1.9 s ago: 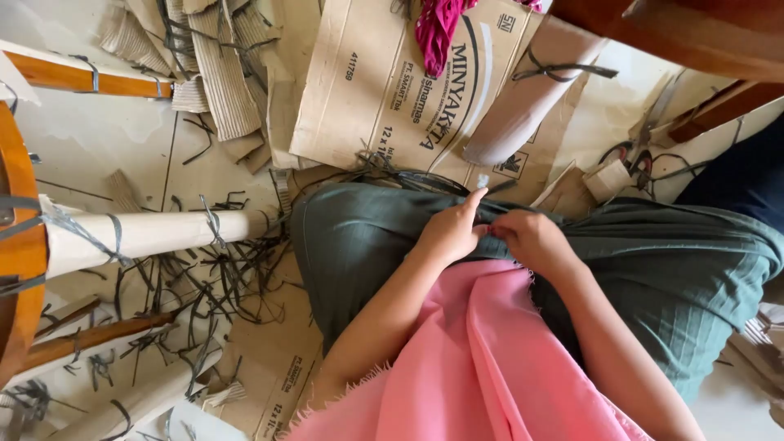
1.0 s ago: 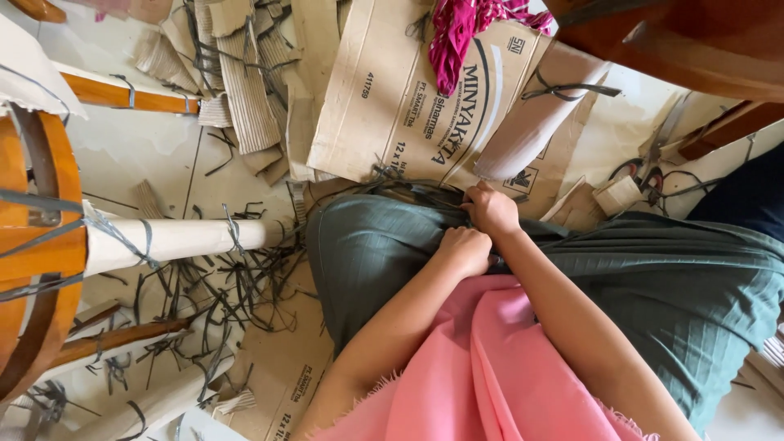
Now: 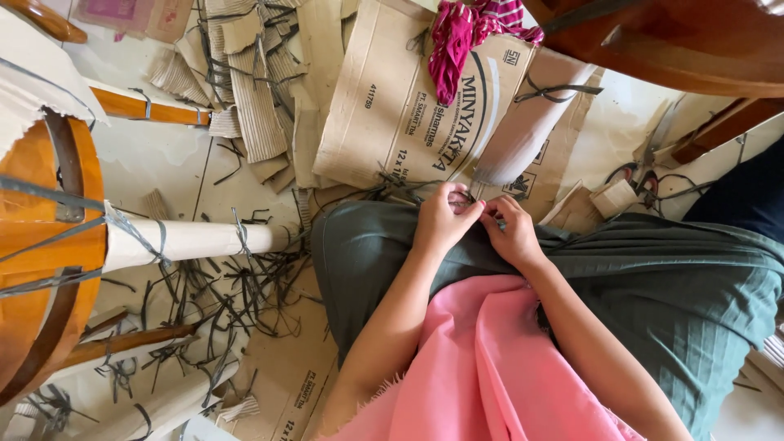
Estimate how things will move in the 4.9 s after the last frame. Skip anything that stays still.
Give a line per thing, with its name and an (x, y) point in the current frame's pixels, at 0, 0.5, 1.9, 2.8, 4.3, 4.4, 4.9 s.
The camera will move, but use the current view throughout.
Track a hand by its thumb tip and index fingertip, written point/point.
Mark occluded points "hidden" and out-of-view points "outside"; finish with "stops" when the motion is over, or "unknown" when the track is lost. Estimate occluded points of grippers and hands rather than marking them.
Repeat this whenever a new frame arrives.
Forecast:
dark gray plastic raffia strip: (478, 202) (476, 199) (553, 218) (565, 224) (551, 212) (549, 214) (511, 209)
left hand: (481, 206)/(465, 191) (465, 191)/(467, 190) (542, 215)/(557, 212) (553, 217)/(566, 214) (539, 205)/(552, 210) (522, 202)/(533, 211) (470, 175)/(488, 182)
right hand: (481, 214)/(485, 212) (490, 200)/(491, 188) (549, 223)/(572, 212) (555, 226)/(582, 215) (575, 218)/(573, 214) (578, 212)/(571, 210) (597, 195)/(588, 190)

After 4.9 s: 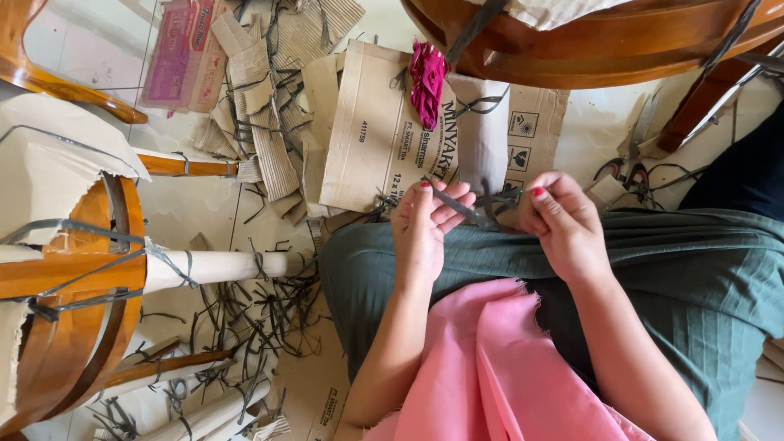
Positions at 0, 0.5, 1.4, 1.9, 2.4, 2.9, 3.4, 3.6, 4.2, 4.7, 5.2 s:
dark gray plastic raffia strip: (466, 211) (470, 216) (456, 219) (450, 231) (451, 229) (482, 223) (493, 213) (488, 213) (486, 222) (505, 210) (509, 211)
left hand: (425, 185)/(443, 189) (416, 183)/(432, 195) (411, 188)/(424, 188) (415, 188)/(422, 200) (419, 189)/(438, 196) (486, 212)/(476, 226) (481, 211)/(477, 195) (478, 209)/(466, 188) (483, 206)/(476, 202) (493, 209)/(497, 205) (491, 209)/(501, 208)
right hand: (539, 189)/(529, 185) (508, 218)/(505, 221) (483, 232)/(485, 222) (464, 252)/(465, 242) (472, 253)/(473, 250) (477, 235)/(475, 219) (504, 221)/(504, 221) (505, 225)/(504, 225) (495, 229)/(494, 212) (505, 224)/(522, 201) (503, 220)/(520, 205)

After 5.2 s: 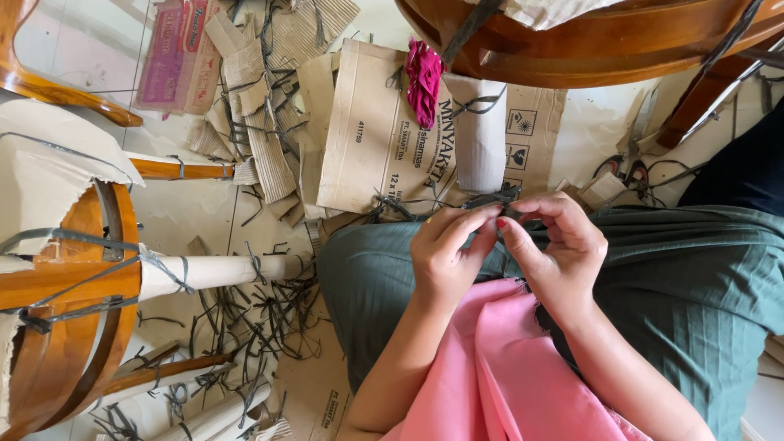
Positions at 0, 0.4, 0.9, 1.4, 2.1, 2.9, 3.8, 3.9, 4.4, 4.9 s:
dark gray plastic raffia strip: (505, 212) (507, 212) (507, 213) (506, 213) (507, 213) (503, 225) stops
left hand: (487, 211)/(496, 210) (489, 209)/(499, 208) (485, 211)/(493, 208) (488, 210)/(493, 208) (497, 213)/(500, 215) (494, 219)/(510, 210) (501, 229)/(502, 225) (498, 228)/(497, 225) (494, 227)/(488, 225) (495, 225)/(490, 228)
right hand: (499, 221)/(517, 206) (501, 221)/(527, 198) (498, 226)/(525, 204) (497, 225)/(521, 208) (502, 222)/(517, 209) (501, 229)/(510, 223) (502, 228)/(503, 230) (503, 228)/(505, 229) (500, 233)/(509, 231) (504, 237)/(508, 229)

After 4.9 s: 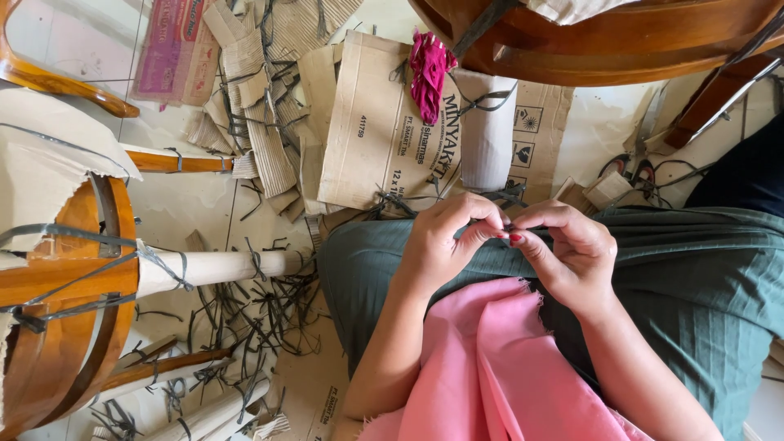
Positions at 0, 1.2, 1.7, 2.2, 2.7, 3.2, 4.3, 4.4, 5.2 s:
dark gray plastic raffia strip: (510, 229) (507, 230) (512, 233) (480, 221) (501, 209) (446, 161) (528, 136) (522, 135) (513, 122)
dark gray plastic raffia strip: hidden hidden hidden hidden (527, 244) (492, 231) (524, 256) stops
left hand: (504, 222)/(499, 225) (504, 217)/(489, 203) (501, 208)/(486, 183) (436, 179)/(430, 171) (485, 236)/(477, 246) (427, 184)/(443, 193) (450, 166)/(441, 143) (451, 141)/(439, 129) (450, 133)/(440, 107)
right hand: (513, 235)/(517, 226) (515, 218)/(518, 217) (516, 212)/(518, 212) (508, 226)/(516, 201) (565, 174)/(554, 204) (520, 241)/(532, 241) (550, 147)/(544, 141) (539, 138)/(535, 134) (521, 121)/(518, 118)

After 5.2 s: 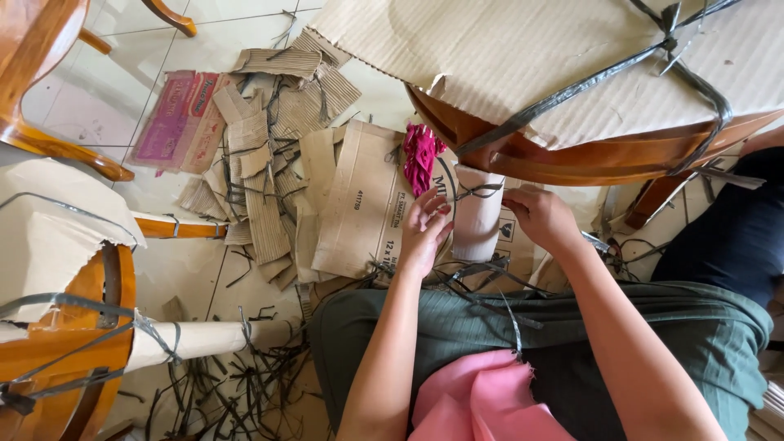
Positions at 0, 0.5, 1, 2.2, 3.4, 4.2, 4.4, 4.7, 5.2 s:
dark gray plastic raffia strip: (500, 202) (446, 209) (480, 243) (485, 232) (479, 235) (476, 230) (477, 228) (482, 229) (485, 231)
left hand: (445, 210)/(436, 188) (434, 218)/(437, 208) (457, 246)/(455, 261) (479, 237)/(479, 228) (465, 239)/(470, 252) (450, 223)/(460, 237) (449, 223)/(460, 242) (475, 238)/(477, 251) (478, 230)/(480, 233)
right hand: (506, 202)/(503, 199) (507, 205)/(505, 203) (503, 246)/(503, 240) (493, 239)/(486, 239) (498, 240)/(496, 240) (506, 243)/(500, 249) (511, 242)/(500, 245) (503, 242)/(491, 245) (499, 238)/(494, 246)

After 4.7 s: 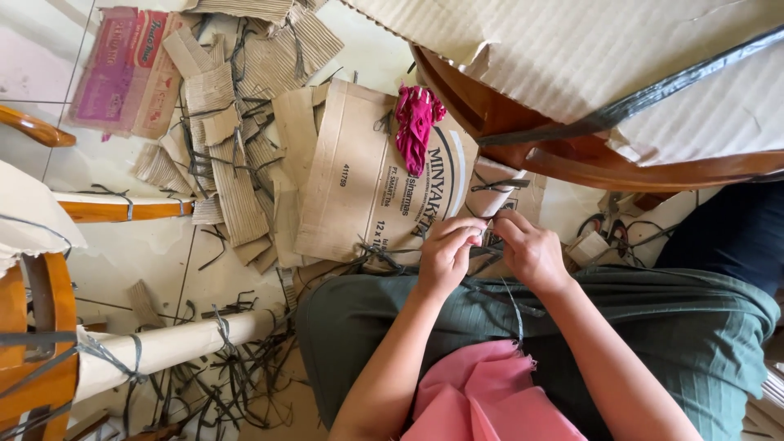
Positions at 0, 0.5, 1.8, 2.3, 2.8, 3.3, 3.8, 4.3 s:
left hand: (480, 232)/(481, 245) (484, 224)/(487, 228) (469, 211)/(463, 204) (470, 225)/(448, 184) (470, 223)/(447, 192) (472, 229)/(449, 201) (473, 232)/(449, 205) (461, 234)/(443, 231)
right hand: (508, 231)/(494, 233) (507, 231)/(500, 239) (496, 231)/(477, 226) (490, 228)/(480, 223) (485, 231)/(475, 222) (484, 233)/(478, 227) (485, 231)/(478, 227) (488, 228)/(485, 228)

